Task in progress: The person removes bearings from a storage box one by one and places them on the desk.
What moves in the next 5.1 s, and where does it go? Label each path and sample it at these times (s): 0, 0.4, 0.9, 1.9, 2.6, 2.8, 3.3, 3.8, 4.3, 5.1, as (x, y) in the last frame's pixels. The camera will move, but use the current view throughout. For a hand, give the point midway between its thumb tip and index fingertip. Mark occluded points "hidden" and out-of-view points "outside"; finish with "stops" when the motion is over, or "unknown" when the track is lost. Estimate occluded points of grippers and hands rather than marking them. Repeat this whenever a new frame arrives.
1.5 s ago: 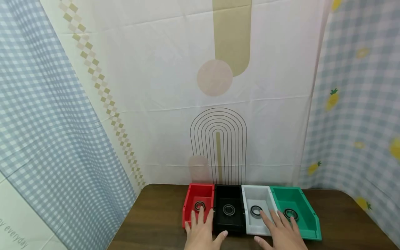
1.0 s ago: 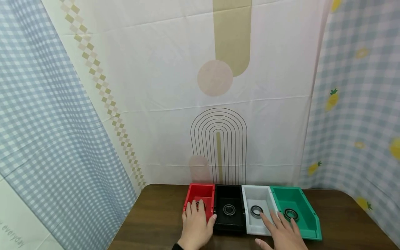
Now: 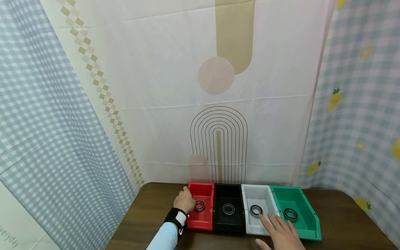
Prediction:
right hand: (257, 227) (254, 229) (251, 229) (219, 216) (204, 210) (201, 211) (200, 208) (197, 203) stops

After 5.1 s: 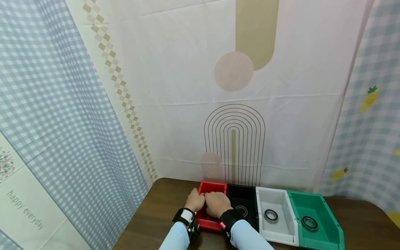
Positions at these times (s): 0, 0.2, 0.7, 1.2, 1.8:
right hand: (209, 205) (209, 205) (207, 204) (209, 208) (208, 235)

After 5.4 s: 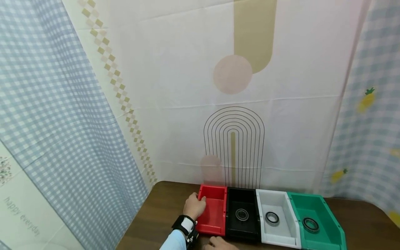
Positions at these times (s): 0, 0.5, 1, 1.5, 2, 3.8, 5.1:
left hand: (204, 198) (201, 200) (209, 210) (220, 221) (222, 220) (229, 196) (227, 193)

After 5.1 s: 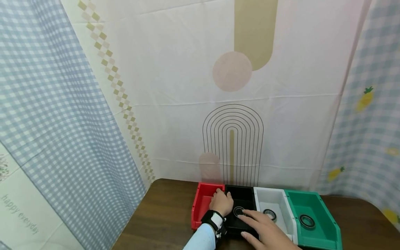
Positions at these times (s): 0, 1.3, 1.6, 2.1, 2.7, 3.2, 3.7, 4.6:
right hand: (239, 224) (235, 214) (234, 216) (235, 214) (235, 215) (235, 216) (236, 216) (239, 224)

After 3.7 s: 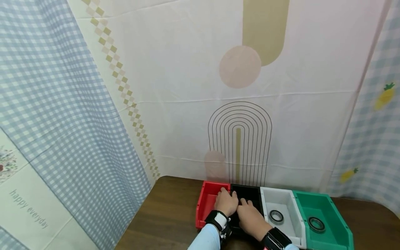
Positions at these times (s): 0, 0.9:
right hand: (241, 216) (245, 224)

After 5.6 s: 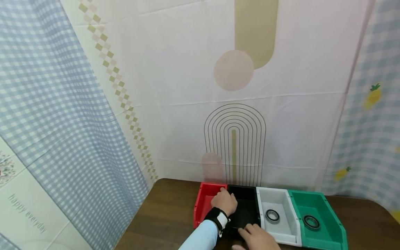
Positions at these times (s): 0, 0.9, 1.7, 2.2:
left hand: (229, 191) (234, 226) (241, 231) (254, 209)
right hand: (237, 240) (280, 226) (278, 228) (275, 219)

